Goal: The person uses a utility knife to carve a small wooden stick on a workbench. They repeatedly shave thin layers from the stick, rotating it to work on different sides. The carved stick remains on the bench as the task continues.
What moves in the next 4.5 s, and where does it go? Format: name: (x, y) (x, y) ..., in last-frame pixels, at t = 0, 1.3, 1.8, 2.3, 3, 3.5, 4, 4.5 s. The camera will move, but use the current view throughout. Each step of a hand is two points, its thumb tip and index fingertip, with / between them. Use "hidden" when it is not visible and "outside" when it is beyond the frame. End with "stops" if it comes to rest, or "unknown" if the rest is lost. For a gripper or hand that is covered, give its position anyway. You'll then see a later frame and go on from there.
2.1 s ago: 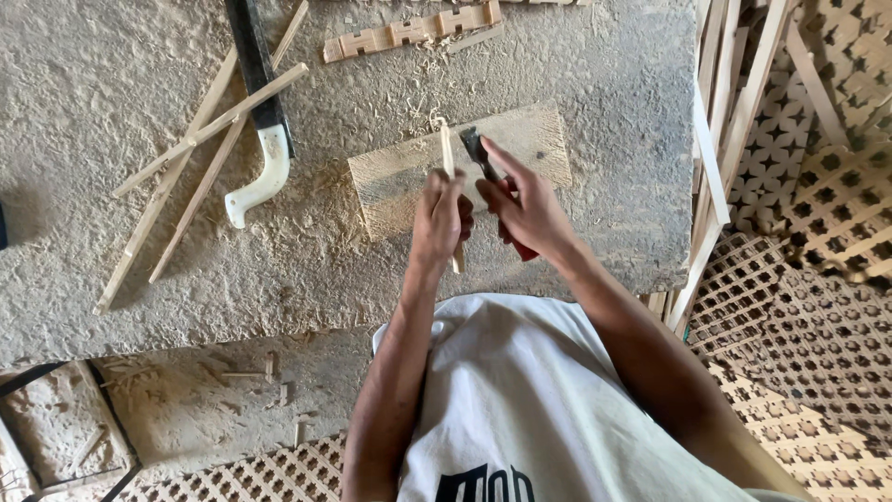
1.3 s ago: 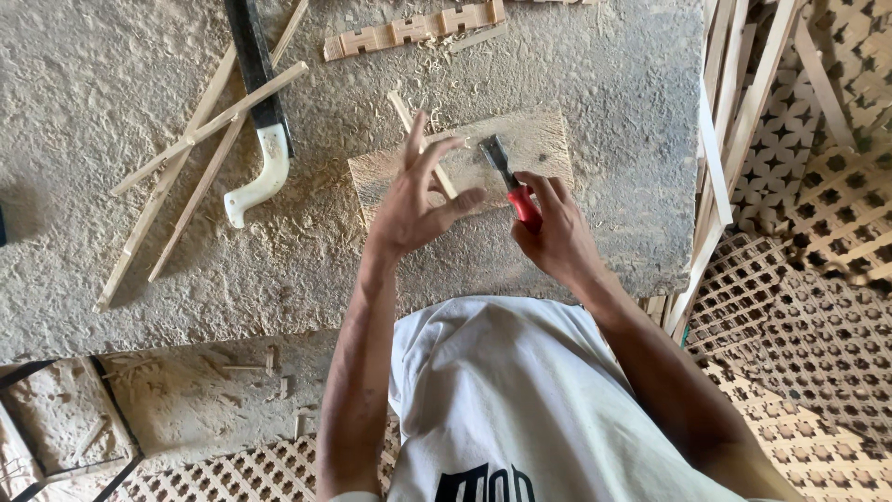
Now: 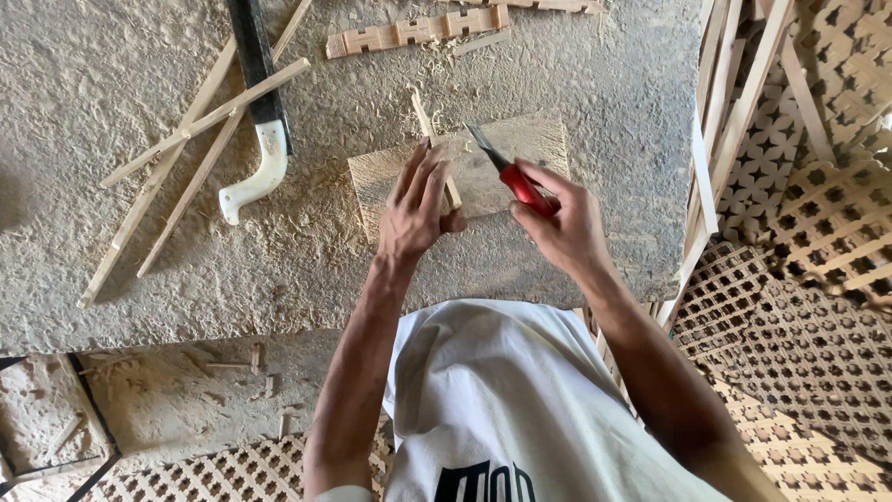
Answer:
red-handled utility knife: (513, 174) (466, 156) (461, 158) (455, 165) (465, 165) stops
left hand: (468, 211)/(447, 165) (445, 162)/(439, 153) (440, 161)/(438, 152) (445, 160)/(440, 152) (443, 159)/(441, 155) (442, 158)/(433, 141) (446, 159)/(434, 136) (449, 162)/(435, 141)
right hand: (517, 212)/(520, 168) (473, 170)/(461, 140) (468, 174)/(456, 144) (462, 180)/(452, 149) (470, 185)/(459, 158) (466, 183)/(456, 162) (474, 186)/(464, 164) (468, 179)/(458, 150)

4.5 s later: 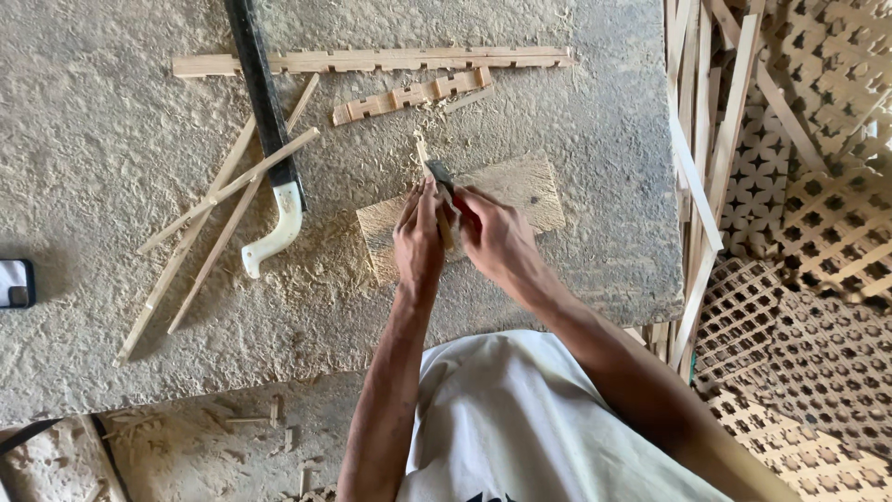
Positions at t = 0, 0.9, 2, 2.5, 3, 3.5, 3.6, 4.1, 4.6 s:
red-handled utility knife: (459, 204) (459, 203) (448, 179) (454, 195) (447, 184) (452, 200) (447, 191) stops
left hand: (446, 205)/(432, 188) (446, 203)/(436, 211) (444, 203)/(439, 210) (446, 198)/(441, 211) (445, 195)/(438, 209) stops
right hand: (464, 219)/(453, 194) (468, 220)/(459, 195) (452, 195)/(442, 175) (460, 209)/(447, 194) (458, 203)/(445, 176) (458, 218)/(447, 203) (460, 208)/(444, 194) (459, 204)/(446, 193) (455, 199)/(444, 191)

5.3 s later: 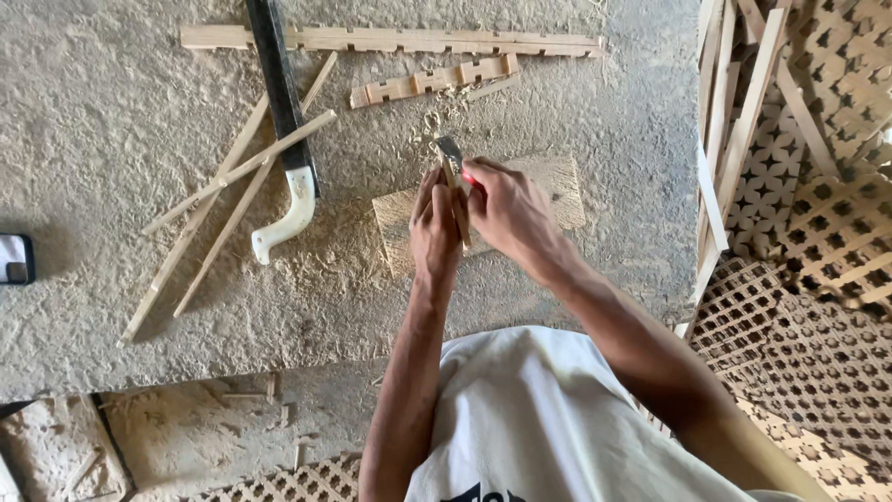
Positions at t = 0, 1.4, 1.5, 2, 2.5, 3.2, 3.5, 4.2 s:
red-handled utility knife: (468, 179) (483, 196) (486, 195) (477, 181) (477, 178) (485, 193) stops
left hand: (463, 193)/(454, 205) (459, 190)/(452, 191) (457, 191)/(448, 186) (453, 193)/(449, 200) (454, 190)/(449, 204) (460, 188)/(451, 189) (461, 191)/(450, 196) (463, 190)/(451, 203)
right hand: (478, 191)/(465, 174) (492, 215)/(480, 197) (499, 214)/(485, 191) (485, 196)/(474, 175) (486, 191)/(473, 175) (493, 212)/(481, 191) (490, 212)/(478, 191) (487, 203)/(474, 189)

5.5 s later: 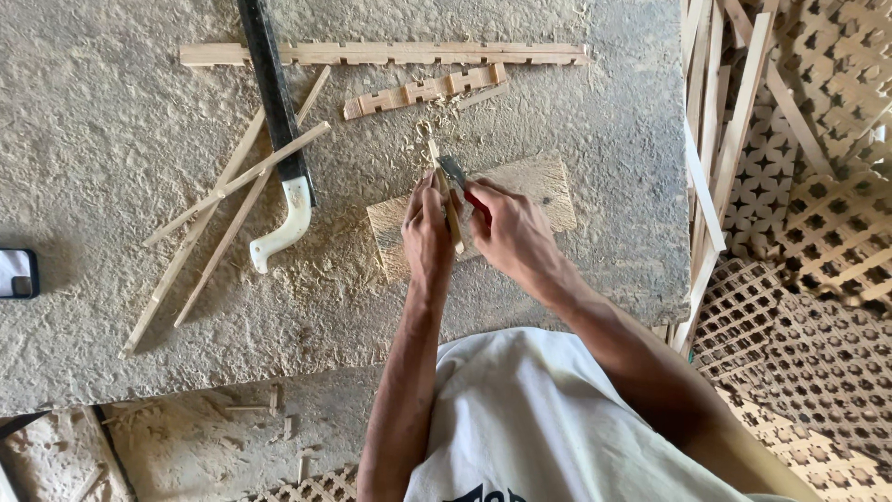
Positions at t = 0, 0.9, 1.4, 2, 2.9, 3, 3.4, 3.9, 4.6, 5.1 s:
right hand: (478, 214)/(467, 195) (476, 208)/(466, 190) (475, 213)/(464, 192) (477, 216)/(468, 198) (470, 207)/(462, 185) (470, 204)/(460, 181) (472, 204)/(461, 181) (468, 198)/(460, 176) (470, 213)/(459, 195) (478, 225)/(472, 203)

